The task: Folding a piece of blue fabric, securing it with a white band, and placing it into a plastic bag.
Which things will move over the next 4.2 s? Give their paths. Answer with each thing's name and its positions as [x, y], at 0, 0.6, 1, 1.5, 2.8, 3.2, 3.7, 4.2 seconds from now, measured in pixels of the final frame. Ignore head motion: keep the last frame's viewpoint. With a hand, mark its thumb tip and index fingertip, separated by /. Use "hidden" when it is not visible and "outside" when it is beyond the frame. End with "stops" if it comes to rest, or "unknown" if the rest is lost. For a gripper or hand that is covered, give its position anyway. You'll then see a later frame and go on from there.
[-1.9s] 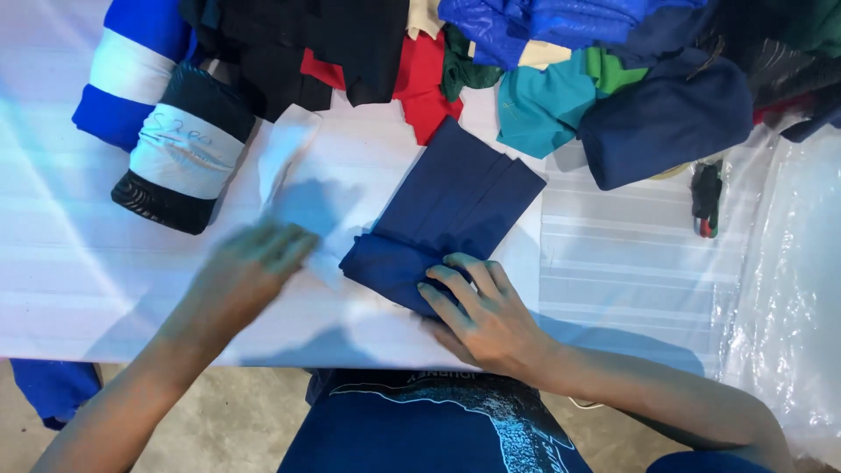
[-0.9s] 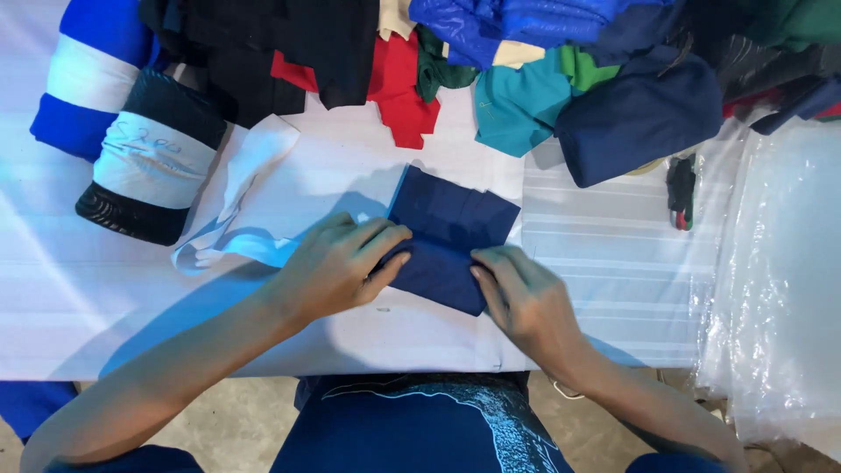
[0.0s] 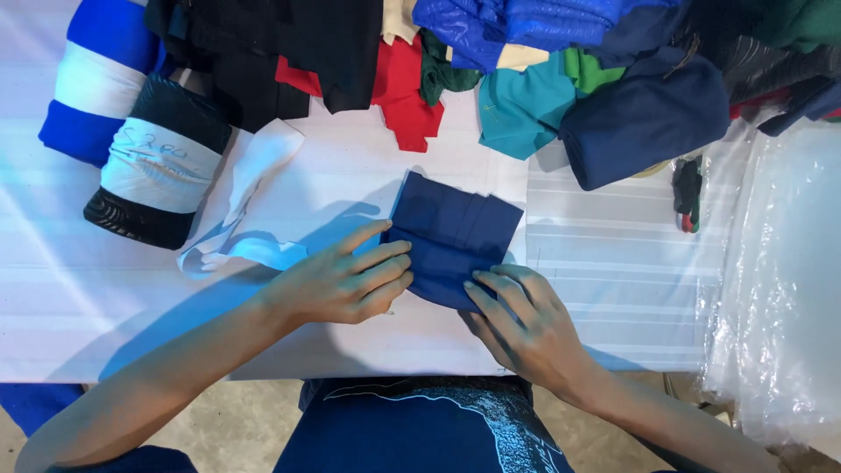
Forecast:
navy blue fabric piece: [451, 242] [456, 241] [461, 226] [460, 228] [451, 237] stops
navy blue fabric piece: [644, 120] [644, 120] [644, 120] [644, 120] [635, 116] [529, 155] [480, 143] [422, 159]
left hand: [405, 292]/[409, 277] [412, 268]/[427, 243] [430, 203]/[432, 177] [456, 258]/[462, 185] [503, 257]/[498, 59] [479, 169]/[479, 165] [498, 239]/[486, 188] [397, 142]/[411, 117]
right hand: [466, 315]/[458, 289] [482, 277]/[477, 253] [512, 218]/[511, 204] [461, 255]/[463, 197] [691, 131]/[698, 86] [561, 127]/[559, 82] [454, 170]/[531, 74] [467, 197]/[476, 119]

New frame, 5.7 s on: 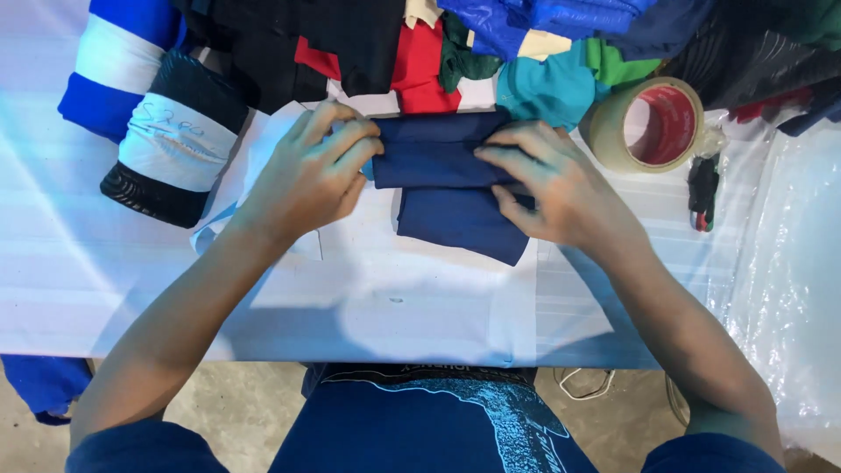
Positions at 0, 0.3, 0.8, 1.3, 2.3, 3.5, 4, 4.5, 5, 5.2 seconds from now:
navy blue fabric piece: [460, 223] [460, 223] [460, 223] [464, 231] [497, 255] [455, 222] [451, 235] stops
navy blue fabric piece: [436, 150] [450, 151] [443, 146] [468, 153] [459, 190] [487, 153] [482, 160] stops
white fabric strip: [221, 221] [221, 221] [221, 221] [221, 221] [221, 221] [221, 221] [221, 221] [291, 188] [448, 257] [456, 243]
left hand: [367, 154]/[383, 151] [402, 166]/[395, 144] [393, 155]/[379, 121] [432, 152]/[429, 115] [421, 199]/[432, 169] [449, 306]/[431, 221] [316, 269]/[318, 264] [299, 211]/[298, 186] [400, 219]/[415, 230] [391, 202]/[388, 222]
right hand: [493, 188]/[480, 161] [496, 177]/[498, 144] [497, 144]/[518, 134] [479, 251]/[476, 209] [514, 279]/[535, 234] [493, 220]/[493, 141] [504, 220]/[503, 198] [474, 191]/[471, 172] [462, 240]/[463, 239] [497, 262]/[509, 252]

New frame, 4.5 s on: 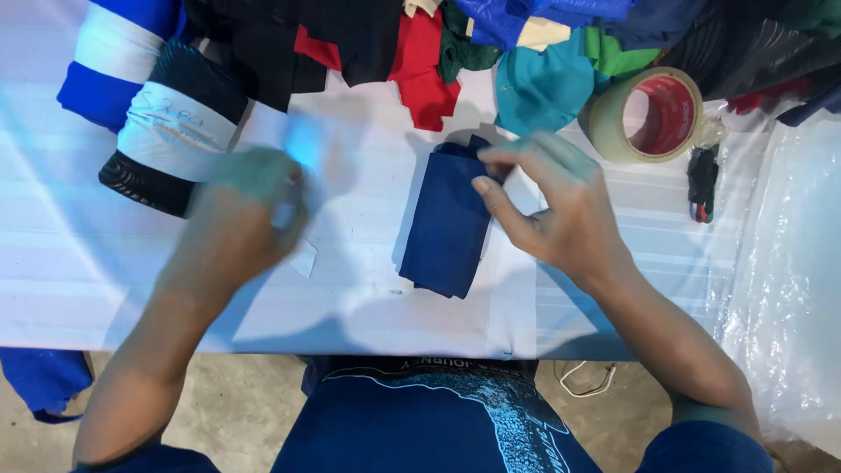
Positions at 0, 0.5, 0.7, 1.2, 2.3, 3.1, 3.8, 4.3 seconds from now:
navy blue fabric piece: [447, 223] [447, 223] [447, 223] [447, 223] [463, 198] [445, 300] stops
navy blue fabric piece: [470, 145] [470, 145] [470, 145] [470, 145] [484, 135] [446, 229] [438, 235] [438, 235]
white fabric strip: [297, 164] [442, 224] [453, 215] [455, 216] [462, 218] [410, 186] [494, 236] [497, 226]
left hand: [301, 201]/[300, 175] [403, 207]/[418, 218] [394, 189]/[390, 209] [368, 203]/[363, 213] [437, 211]/[447, 184] [428, 263]/[432, 265] [358, 230]/[345, 243] [356, 245]/[345, 240]
right hand: [477, 178]/[474, 159] [465, 227]/[465, 226] [499, 250]/[511, 241] [531, 247]/[540, 230] [464, 237]/[487, 179] [475, 241]/[455, 252] [527, 257]/[534, 243] [533, 237]/[533, 211]

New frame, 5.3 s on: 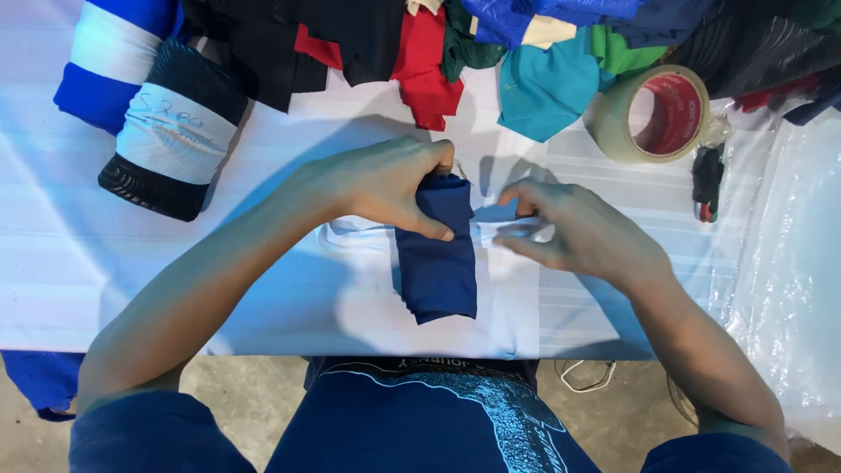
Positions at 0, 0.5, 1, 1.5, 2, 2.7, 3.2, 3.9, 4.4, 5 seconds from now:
navy blue fabric piece: [439, 313] [445, 288] [432, 274] [428, 277] [426, 278] [411, 277] [416, 279] [412, 275] [448, 274] [458, 305]
navy blue fabric piece: [436, 250] [422, 248] [401, 245] [394, 251] [392, 260] [374, 270] [383, 259] [378, 259] [428, 250] [451, 244]
white fabric strip: [491, 233] [479, 200] [476, 206] [544, 166] [444, 252] [429, 222] [457, 240] [446, 247] [330, 232] [330, 232]
left hand: [451, 234]/[441, 180] [421, 254]/[424, 216] [402, 247]/[405, 220] [397, 265]/[416, 231] [392, 272]/[412, 240] [371, 289]/[399, 255] [388, 263]/[405, 238] [376, 263]/[393, 235] [436, 262]/[458, 226] [452, 230]/[463, 167]
right hand: [500, 247]/[497, 210] [517, 192]/[504, 206] [540, 226]/[543, 203] [450, 204]/[460, 204] [452, 281]/[475, 261] [411, 210]/[395, 204] [490, 242]/[499, 240] [470, 278]/[474, 266] [486, 221]/[461, 225] [445, 263]/[443, 245]

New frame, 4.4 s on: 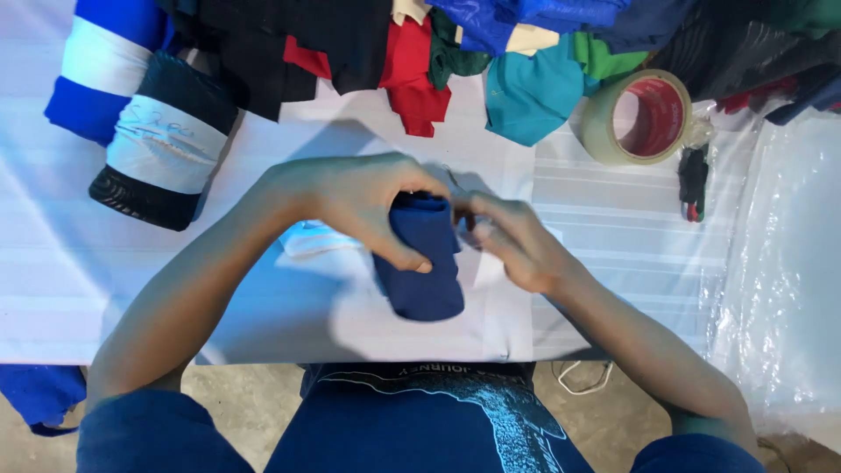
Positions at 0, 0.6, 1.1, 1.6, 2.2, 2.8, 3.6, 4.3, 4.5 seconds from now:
navy blue fabric piece: [440, 279] [452, 310] [530, 274] [527, 268] [443, 295] [436, 292] [427, 293] stops
navy blue fabric piece: [419, 255] [442, 248] [546, 183] [551, 171] [434, 219] [423, 226] [412, 205] stops
white fabric strip: [322, 239] [322, 239] [448, 237] [458, 214] [381, 233] [366, 240] [485, 225] [413, 231] [414, 228]
left hand: [427, 267]/[449, 230] [442, 235]/[452, 173] [428, 234]/[425, 212] [446, 213]/[443, 195] [374, 243]/[375, 226] [326, 267]/[327, 234] [336, 303]/[361, 271] [438, 241]/[447, 190] [431, 244]/[425, 200]
right hand: [476, 225]/[452, 230] [436, 268]/[435, 250] [535, 189]/[543, 182] [522, 172]/[551, 141] [420, 228]/[459, 173] [430, 224]/[451, 168] [517, 241]/[521, 230] [437, 223]/[421, 223] [440, 202]/[435, 181]

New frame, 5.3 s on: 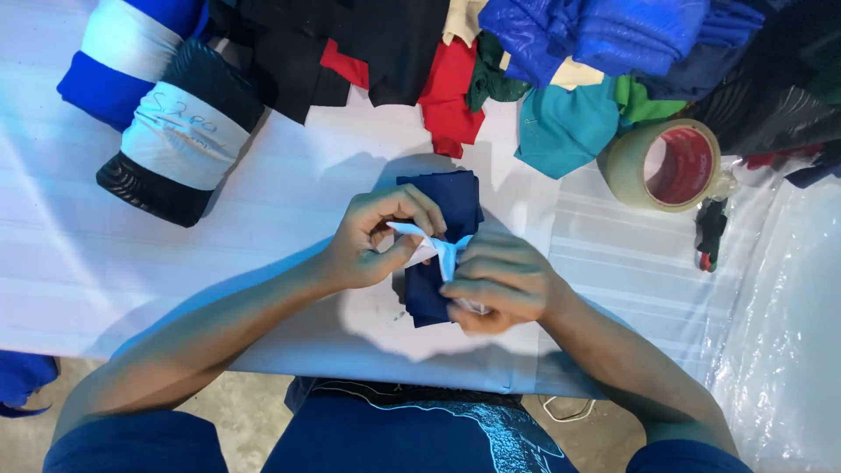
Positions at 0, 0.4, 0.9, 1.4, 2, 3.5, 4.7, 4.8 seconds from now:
navy blue fabric piece: [431, 313] [431, 313] [431, 313] [444, 304] [457, 292] [425, 298] [444, 294] [447, 296]
navy blue fabric piece: [439, 223] [439, 223] [439, 223] [442, 226] [452, 214] [441, 199] [460, 194] [462, 195]
white fabric strip: [440, 250] [438, 248] [446, 253] [442, 244] [451, 231] [444, 226] [446, 239] [452, 234]
left hand: [422, 227]/[427, 234] [425, 228]/[430, 229] [431, 256]/[442, 265] [406, 300]/[396, 279] [427, 277]/[423, 282] [434, 246]/[448, 242] [445, 248]/[459, 257] [449, 252]/[465, 258]
right hand: [444, 308]/[443, 294] [431, 271]/[450, 232] [456, 233]/[449, 222] [482, 184]/[497, 221] [514, 148]/[522, 197] [470, 211]/[465, 208] [448, 229]/[445, 216] [455, 230]/[451, 217]

